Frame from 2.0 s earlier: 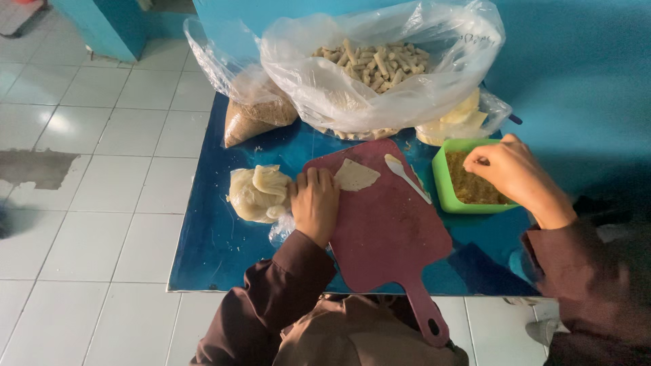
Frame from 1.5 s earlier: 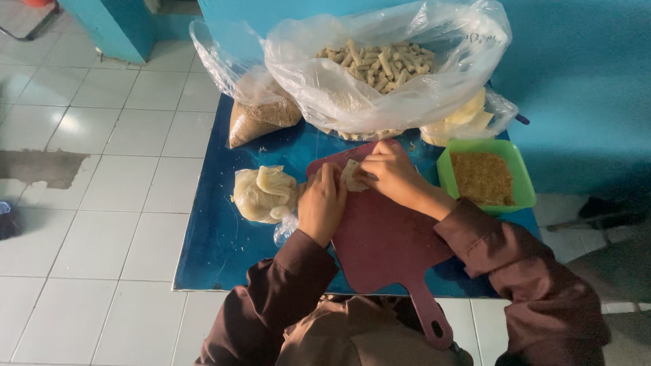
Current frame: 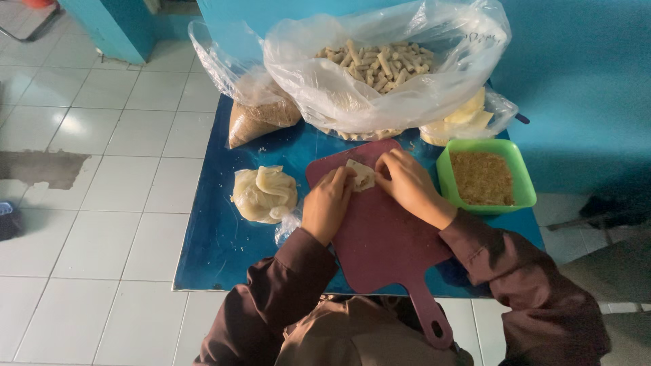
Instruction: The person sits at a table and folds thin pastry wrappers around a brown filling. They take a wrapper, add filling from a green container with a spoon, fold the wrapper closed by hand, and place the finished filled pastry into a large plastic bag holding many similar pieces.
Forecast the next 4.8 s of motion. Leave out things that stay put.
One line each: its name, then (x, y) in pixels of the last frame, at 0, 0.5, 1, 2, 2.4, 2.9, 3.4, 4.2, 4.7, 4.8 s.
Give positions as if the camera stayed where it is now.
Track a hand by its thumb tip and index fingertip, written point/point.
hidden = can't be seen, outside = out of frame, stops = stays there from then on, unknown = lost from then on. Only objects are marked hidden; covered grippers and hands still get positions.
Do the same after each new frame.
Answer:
thin pastry wrapper: (361, 176) (356, 177) (355, 174) (352, 169) (350, 167) (351, 166) (350, 166) hidden hidden hidden
left hand: (352, 183)/(351, 175) (350, 184)/(347, 172) (352, 190)/(351, 183) (347, 177)/(346, 174) (349, 183)/(347, 178) (350, 175)/(346, 168) (346, 175)/(348, 169) (346, 177)/(346, 153) (349, 175)/(348, 151) (348, 174)/(348, 147)
right hand: (375, 176)/(381, 169) (363, 181)/(360, 176) (367, 183)/(358, 174) (359, 178)/(360, 171) (360, 177)/(360, 172) (360, 178)/(362, 170) (361, 173)/(359, 166) (359, 168)/(357, 163) (359, 163)/(353, 158) (360, 163)/(352, 156)

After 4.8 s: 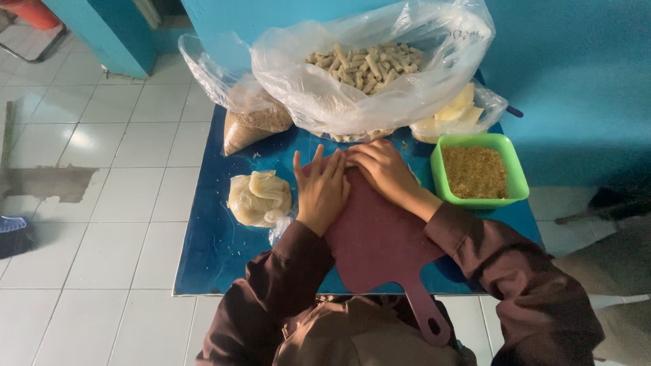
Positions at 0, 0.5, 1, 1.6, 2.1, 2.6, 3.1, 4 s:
white plastic spoon: hidden (418, 178) (384, 172) (390, 173) (399, 169) stops
stack of pastry wrappers: hidden hidden hidden hidden hidden (468, 95) (475, 87) (452, 115)
left hand: (346, 175)/(344, 148) (352, 163)/(347, 140) (343, 154)/(339, 149) (358, 100)/(362, 59) (359, 211)/(365, 187) (360, 213)/(367, 192) stops
right hand: (357, 164)/(348, 157) (372, 146)/(362, 135) (386, 131)/(377, 128) (385, 173)/(384, 169) (440, 118)/(436, 102) (467, 66)/(465, 71) (476, 71)/(473, 78) (440, 109)/(435, 89)

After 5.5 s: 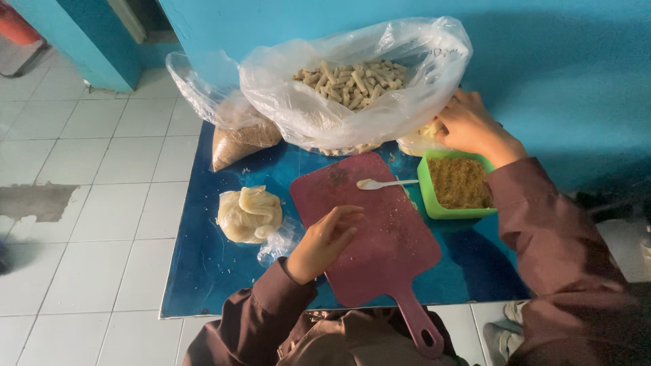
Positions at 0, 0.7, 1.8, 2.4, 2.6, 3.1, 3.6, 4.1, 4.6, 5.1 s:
stack of pastry wrappers: (433, 129) (460, 117) (351, 217) (340, 207) (340, 210) (345, 226) (335, 220) (344, 228) (327, 211) (306, 204)
thin pastry wrapper: hidden hidden hidden hidden hidden hidden hidden (358, 203) (375, 163) (349, 199)
left hand: (354, 232)/(357, 210) (347, 220)/(352, 199) (326, 216)/(344, 203) (326, 215)/(338, 197) (328, 215)/(340, 199) (345, 242)/(344, 216) (346, 244)/(340, 211) (332, 236)/(334, 215) (309, 222)/(309, 198) (294, 218)/(288, 194)
right hand: (433, 129)/(426, 113) (481, 119)/(483, 99) (352, 217)/(337, 193) (352, 235)/(347, 220) (351, 228)/(348, 220) (353, 213)/(350, 210) (345, 236)/(345, 229) (373, 189)/(365, 193) (394, 148)/(386, 152) (398, 186)/(389, 172)

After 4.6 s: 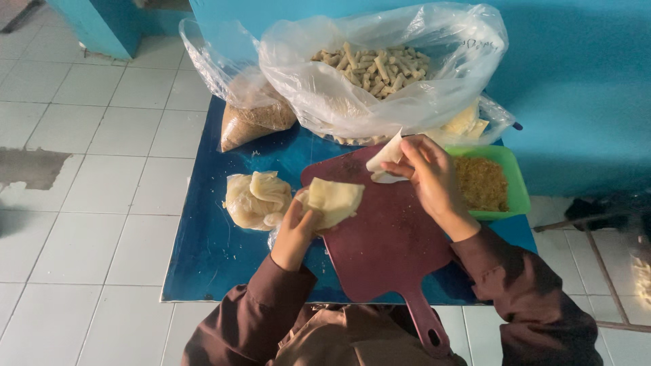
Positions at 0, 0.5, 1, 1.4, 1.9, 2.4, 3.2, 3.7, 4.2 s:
stack of pastry wrappers: (332, 201) (312, 192) (312, 193) (315, 194) (313, 194) (315, 194) (315, 195) (335, 203) (340, 214)
thin pastry wrapper: (386, 156) (356, 190) (356, 190) (356, 190) (348, 188) (354, 190) (355, 189) (356, 182) (356, 182)
left hand: (313, 211)/(314, 187) (299, 206)/(294, 180) (299, 207)/(294, 180) (302, 208)/(297, 180) (301, 208)/(297, 181) (302, 207)/(298, 180) (302, 209)/(299, 182) (326, 223)/(323, 189) (332, 229)/(332, 201)
right hand: (409, 142)/(399, 145) (408, 181)/(400, 167) (409, 180)/(410, 177) (403, 180)/(405, 176) (367, 206)/(350, 186) (366, 210)/(366, 204) (367, 185)/(370, 179) (355, 214)/(352, 202) (367, 199)/(367, 194)

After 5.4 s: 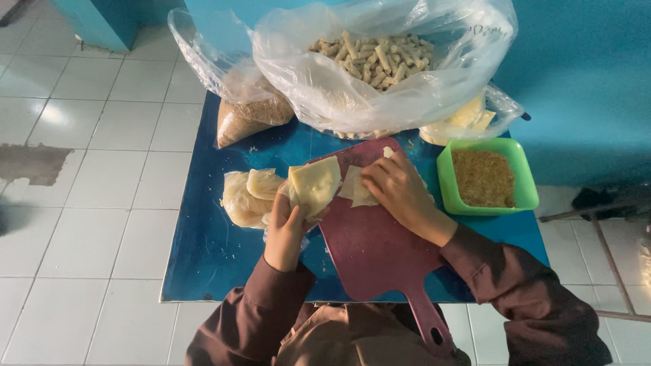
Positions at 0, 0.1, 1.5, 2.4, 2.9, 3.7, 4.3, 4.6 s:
stack of pastry wrappers: (313, 186) (313, 186) (352, 227) (339, 199) (339, 199) (338, 199) (346, 203) (318, 180)
thin pastry wrapper: hidden hidden hidden hidden hidden hidden (385, 170) (386, 153)
left hand: (304, 207)/(297, 176) (305, 207)/(298, 175) (333, 233)/(340, 215) (339, 224)/(346, 192) (339, 225)/(345, 194) (338, 226)/(342, 199) (333, 215)/(339, 193) (306, 195)/(306, 169)
right hand: (365, 181)/(367, 176) (365, 182)/(368, 178) (360, 174)/(360, 162) (356, 218)/(355, 209) (356, 216)/(354, 209) (353, 215)/(355, 208) (409, 148)/(398, 150) (400, 156)/(402, 153)

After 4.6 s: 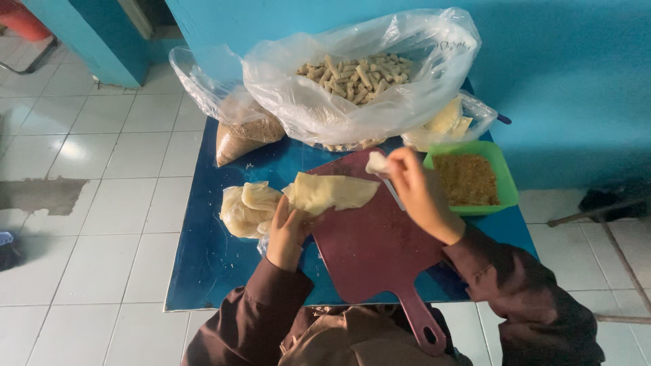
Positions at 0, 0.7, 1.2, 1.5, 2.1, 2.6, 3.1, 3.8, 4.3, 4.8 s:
thin pastry wrapper: (377, 164) (356, 211) (356, 209) (354, 209) (360, 201) (360, 202) (360, 202) (358, 202) (353, 202) (353, 202)
right hand: (391, 166)/(393, 163) (365, 216)/(363, 207) (366, 215)/(366, 208) (364, 212)/(368, 204) (359, 184)/(364, 180) (355, 182)/(360, 180) (350, 183)/(357, 179) (350, 184)/(354, 179) stops

